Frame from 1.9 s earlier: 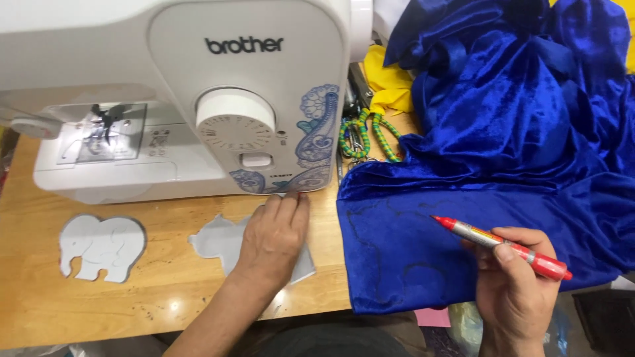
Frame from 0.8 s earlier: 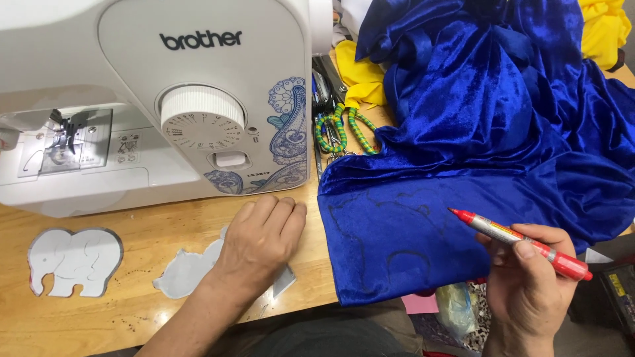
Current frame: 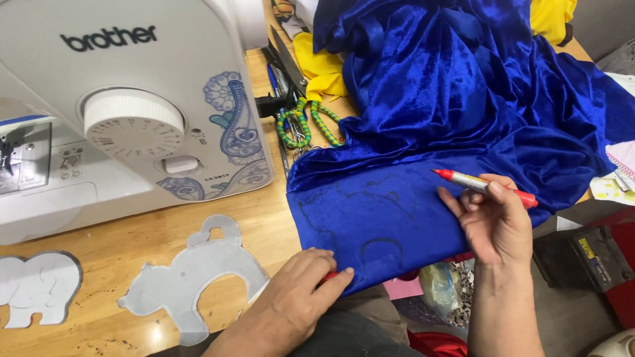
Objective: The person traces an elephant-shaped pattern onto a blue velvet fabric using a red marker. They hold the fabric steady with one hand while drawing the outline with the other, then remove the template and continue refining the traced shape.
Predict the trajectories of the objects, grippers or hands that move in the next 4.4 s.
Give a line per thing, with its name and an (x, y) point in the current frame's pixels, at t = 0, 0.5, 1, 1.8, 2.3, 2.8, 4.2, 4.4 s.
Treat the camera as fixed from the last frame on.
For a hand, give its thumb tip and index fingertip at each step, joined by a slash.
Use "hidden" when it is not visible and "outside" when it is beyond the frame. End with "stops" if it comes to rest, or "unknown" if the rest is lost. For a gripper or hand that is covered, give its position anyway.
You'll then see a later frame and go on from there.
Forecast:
red marker: (484, 186) (489, 181) (492, 179) (481, 169) (483, 170) (490, 181) (470, 188) (472, 187)
red marker cap: (328, 277) (326, 280) (323, 280) (328, 311) (332, 337) (331, 316) hidden hidden
left hand: (329, 281)/(350, 271) (330, 290)/(345, 285) (319, 285)/(341, 285) (343, 327)/(344, 334) (346, 322)/(343, 332) (339, 321)/(348, 316) (335, 244)/(333, 213) (332, 246)/(333, 213)
right hand: (489, 187)/(490, 184) (493, 180)/(493, 178) (501, 181)/(498, 175) (502, 177)/(496, 172) (503, 176)/(499, 179) (501, 183)/(495, 178) (466, 187)/(468, 180) (466, 186)/(470, 179)

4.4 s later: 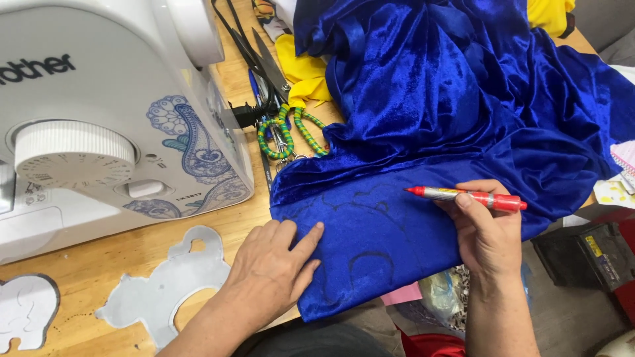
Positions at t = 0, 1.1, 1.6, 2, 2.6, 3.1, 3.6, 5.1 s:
red marker: (465, 197) (380, 248) (386, 255) (387, 252) (387, 252) (375, 249) (377, 241) (383, 238)
left hand: (318, 262)/(318, 228) (318, 244)/(337, 221) (321, 247)/(335, 223) (320, 243)/(331, 221) stops
right hand: (459, 196)/(463, 189) (368, 251)/(374, 235) (375, 258)/(383, 239) (378, 250)/(383, 236) (377, 250)/(384, 236) (363, 251)/(371, 235) (365, 245)/(373, 230) (373, 239)/(381, 228)

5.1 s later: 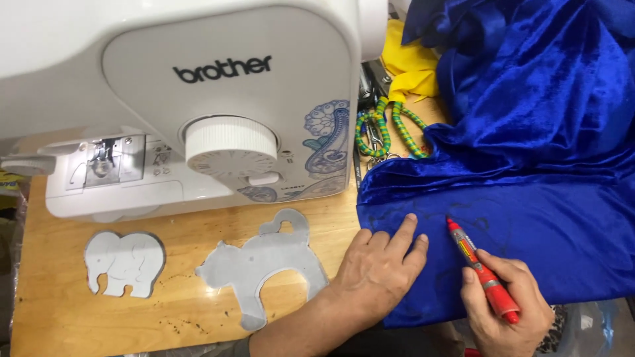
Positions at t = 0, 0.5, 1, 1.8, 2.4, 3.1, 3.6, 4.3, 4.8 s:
red marker: (482, 269) (481, 269) (473, 268) (473, 279) (481, 274) (489, 274) stops
right hand: (469, 267)/(481, 257) (469, 269)/(482, 257) (460, 267)/(473, 255) (458, 278)/(470, 265) (464, 271)/(477, 259) (474, 270)/(489, 259) stops

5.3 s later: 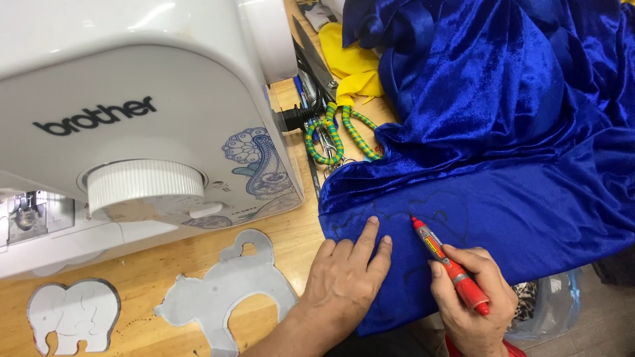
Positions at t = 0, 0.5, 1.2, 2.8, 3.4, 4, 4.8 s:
red marker: (449, 265) (446, 264) (456, 275) (499, 298) (606, 267) (512, 201) (516, 205)
left hand: (371, 259)/(387, 240) (372, 259)/(387, 240) (371, 258)/(387, 240) outside (362, 314)/(392, 302) (403, 262)/(423, 243) (407, 237)/(433, 217)
right hand: (436, 263)/(446, 253) (435, 263)/(443, 251) (443, 273)/(454, 263) (491, 305)/(508, 286) (593, 264)/(608, 253) (497, 206)/(497, 195) (500, 209)/(500, 199)

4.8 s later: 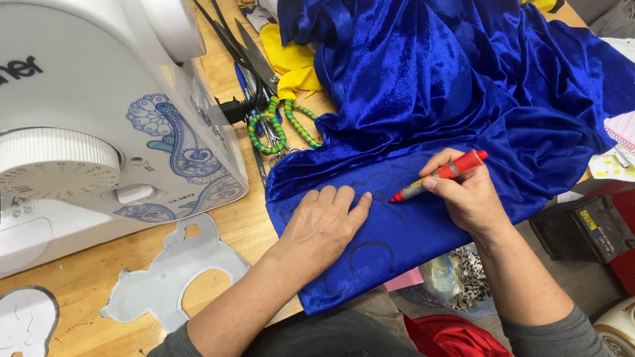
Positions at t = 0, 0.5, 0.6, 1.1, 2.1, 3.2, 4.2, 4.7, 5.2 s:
red marker: (438, 177) (437, 179) (443, 180) (442, 185) (448, 188) (452, 190) (456, 197) (522, 211) (497, 224)
left hand: (346, 214)/(368, 194) (346, 214)/(369, 194) (346, 213)/(368, 193) (349, 214)/(368, 195) (346, 215)/(367, 194) (347, 214)/(368, 195) (348, 216)/(367, 196) (333, 309)/(332, 273) (308, 294)/(314, 278)
right hand: (424, 181)/(425, 173) (422, 185)/(423, 176) (431, 187)/(428, 179) (428, 190)/(428, 184) (434, 194)/(433, 188) (437, 195)/(438, 190) (440, 202)/(442, 198) (508, 212)/(503, 207) (480, 224)/(482, 215)

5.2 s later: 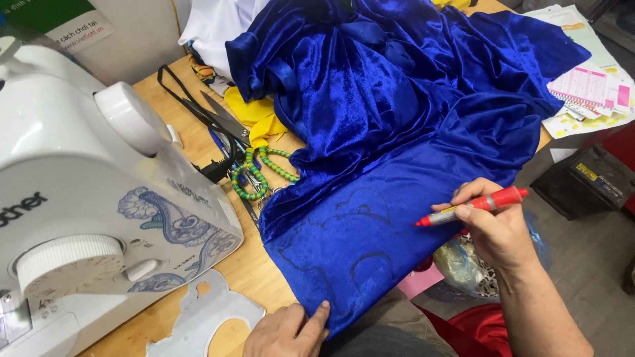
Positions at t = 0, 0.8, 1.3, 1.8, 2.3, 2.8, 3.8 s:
red marker: (471, 207) (457, 212) (468, 236) (452, 202) (469, 245) (450, 310) (465, 296)
left hand: (323, 320)/(325, 302) (312, 332)/(320, 307) (314, 325)/(318, 310) (332, 251)/(343, 231) (357, 298)/(371, 274) (364, 315)/(383, 285) (368, 317)/(385, 287)
right hand: (457, 211)/(457, 203) (445, 218)/(444, 211) (455, 236)/(455, 230) (440, 197)/(444, 194) (455, 242)/(459, 233) (433, 308)/(436, 296) (443, 290)/(449, 281)

